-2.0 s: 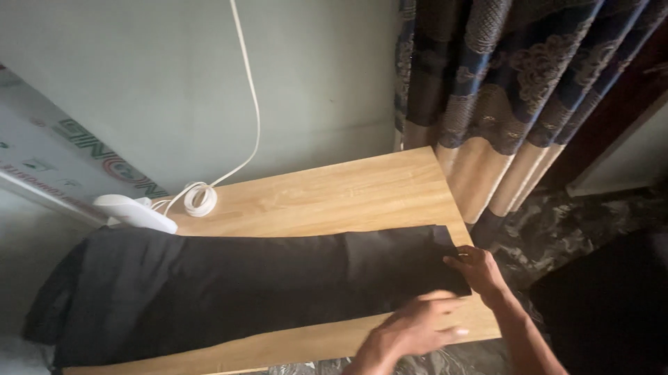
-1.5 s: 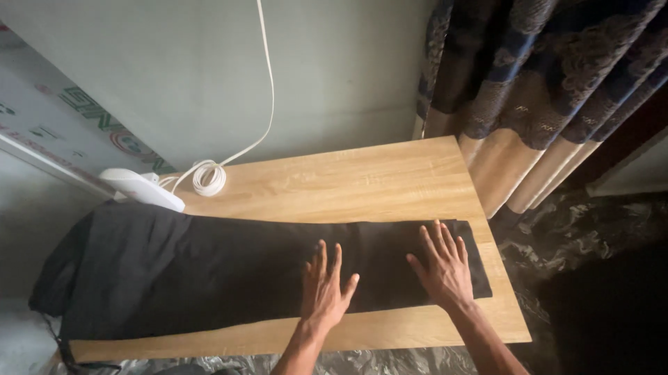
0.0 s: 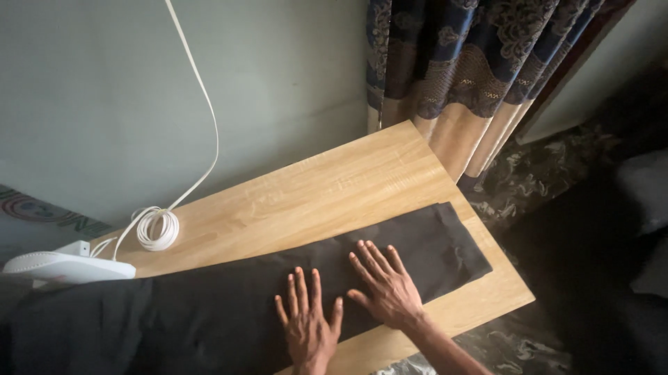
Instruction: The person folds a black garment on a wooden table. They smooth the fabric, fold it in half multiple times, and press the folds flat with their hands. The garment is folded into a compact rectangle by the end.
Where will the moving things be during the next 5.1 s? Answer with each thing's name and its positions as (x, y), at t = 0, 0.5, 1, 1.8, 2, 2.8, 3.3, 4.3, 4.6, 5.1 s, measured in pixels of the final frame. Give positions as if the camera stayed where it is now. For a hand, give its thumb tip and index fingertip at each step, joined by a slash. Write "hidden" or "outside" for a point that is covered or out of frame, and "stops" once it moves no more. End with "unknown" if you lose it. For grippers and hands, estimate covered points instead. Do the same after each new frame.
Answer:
left hand: (338, 297)/(311, 268) (340, 301)/(312, 272) (337, 302)/(310, 272) (337, 307)/(309, 278) (334, 306)/(305, 278) (380, 271)/(357, 237) (254, 285)/(228, 256) (255, 282)/(229, 255) (356, 280)/(333, 248) (397, 277)/(376, 246)
right hand: (354, 288)/(358, 249) (456, 244)/(462, 212) (401, 285)/(399, 245) (352, 284)/(345, 245) (406, 240)/(409, 204) (424, 235)/(421, 200) (427, 243)/(424, 204) (412, 235)/(418, 202) (380, 259)/(376, 227) (430, 250)/(433, 214)

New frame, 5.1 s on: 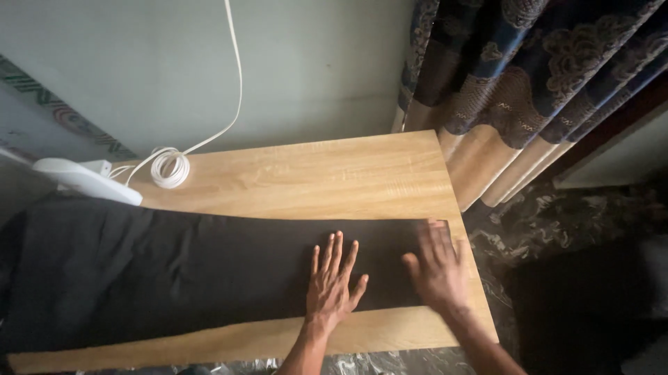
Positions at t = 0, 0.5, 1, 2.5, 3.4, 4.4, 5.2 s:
left hand: (365, 274)/(353, 240) (368, 275)/(354, 239) (413, 279)/(395, 239) (220, 235)/(204, 207) (361, 271)/(343, 235) (331, 285)/(314, 248) (222, 262)/(207, 235)
right hand: (405, 258)/(419, 225) (414, 266)/(427, 234) (414, 267)/(425, 232) (240, 252)/(246, 219) (410, 258)/(421, 226) (424, 258)/(428, 226) (374, 262)/(378, 234)

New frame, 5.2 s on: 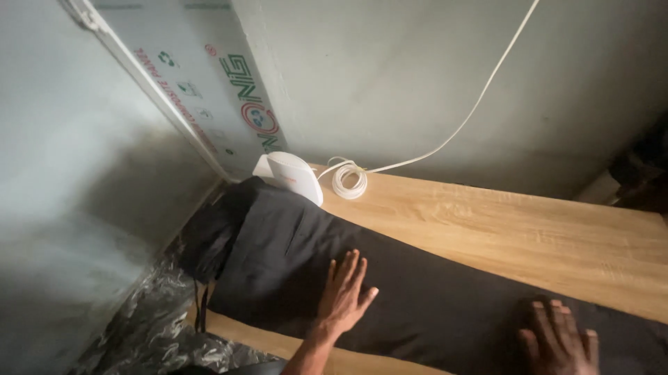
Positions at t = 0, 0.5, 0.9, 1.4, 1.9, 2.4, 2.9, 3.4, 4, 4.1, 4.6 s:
black trousers: (402, 297) (402, 297) (402, 297) (402, 299) (411, 307) (357, 280) (343, 279) (359, 281) stops
left hand: (379, 289)/(364, 256) (429, 301)/(422, 266) (509, 330)/(499, 290) (566, 344)/(547, 295) (590, 328)/(561, 305) (529, 313)/(499, 299) (479, 314)/(455, 283) (505, 311)/(495, 280) (524, 328)/(509, 280) stops
right hand: (526, 336)/(540, 308) (637, 366)/outside (639, 371)/outside (623, 349)/(625, 346) (645, 344)/(655, 339) (581, 363)/(567, 346) (542, 369)/(552, 341) (538, 359)/(552, 331) (523, 327)/(551, 299) (511, 311)/(535, 282) (532, 310)/(565, 285)

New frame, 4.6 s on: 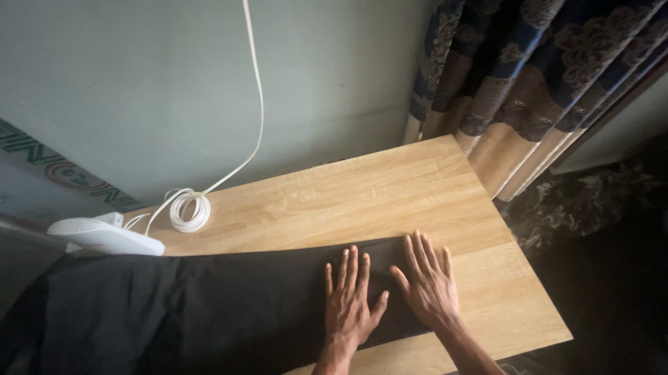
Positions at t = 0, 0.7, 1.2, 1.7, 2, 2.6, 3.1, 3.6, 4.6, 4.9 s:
black trousers: (235, 316) (235, 316) (235, 316) (235, 316) (235, 316) (235, 316) (223, 304) (237, 308) (251, 290) (271, 282)
left hand: (386, 291)/(362, 253) (428, 273)/(412, 241) (412, 259)/(392, 228) (283, 294)/(261, 264) (166, 358)/(137, 338) outside outside (70, 374)/outside outside outside
right hand: (394, 270)/(411, 236) (392, 305)/(400, 270) (432, 347)/(437, 310) (428, 275)/(418, 262) (396, 279)/(390, 264) (293, 289)/(292, 278) (280, 279)/(280, 266) (313, 268)/(314, 250) (375, 243)/(372, 227) (381, 269)/(377, 255)

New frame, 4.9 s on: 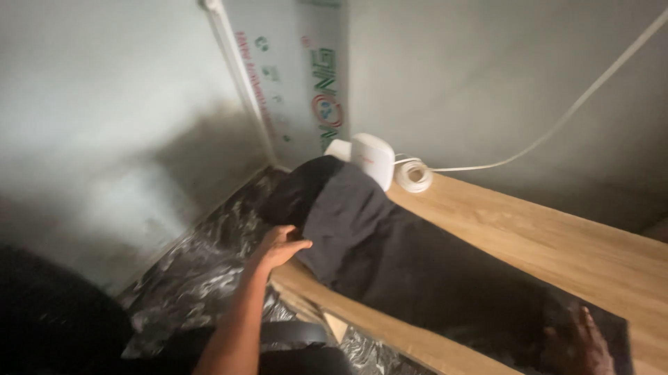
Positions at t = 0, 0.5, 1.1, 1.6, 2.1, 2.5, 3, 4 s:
black trousers: (433, 276) (460, 301) (497, 317) (510, 327) (510, 327) (510, 327) (479, 313) (480, 309)
left hand: (311, 246)/(297, 235) (340, 246)/(331, 221) (363, 288)/(350, 275) (417, 270)/(409, 246) (417, 277)/(407, 246) (420, 282)/(406, 250) (421, 279)/(398, 243) (424, 277)/(396, 240)
right hand: (554, 339)/(557, 324) (567, 366)/(595, 341) outside (612, 354)/(632, 331) (450, 295)/(458, 266) (432, 256)/(434, 235) (403, 222)/(407, 218) (398, 244)/(395, 215)

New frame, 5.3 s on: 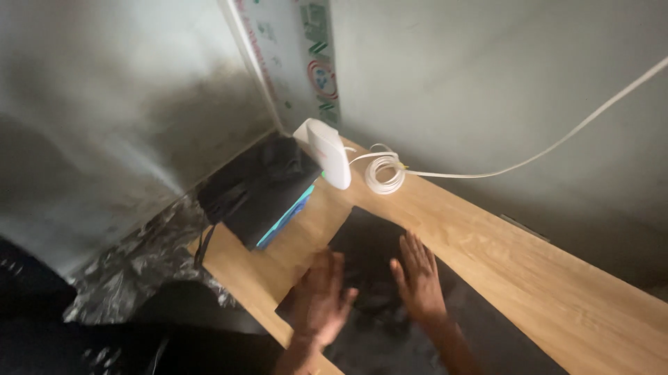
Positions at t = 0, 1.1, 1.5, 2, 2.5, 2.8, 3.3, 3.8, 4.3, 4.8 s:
black trousers: (433, 328) (433, 328) (433, 328) (433, 328) (433, 316) (446, 332) (434, 333) (415, 318) (401, 294) (410, 300)
left hand: (354, 288)/(334, 251) (466, 370)/(467, 322) outside/(508, 348) outside outside outside outside outside (493, 372)/(478, 369) outside/(487, 371)
right hand: (393, 264)/(404, 237) outside outside outside outside outside outside outside outside outside

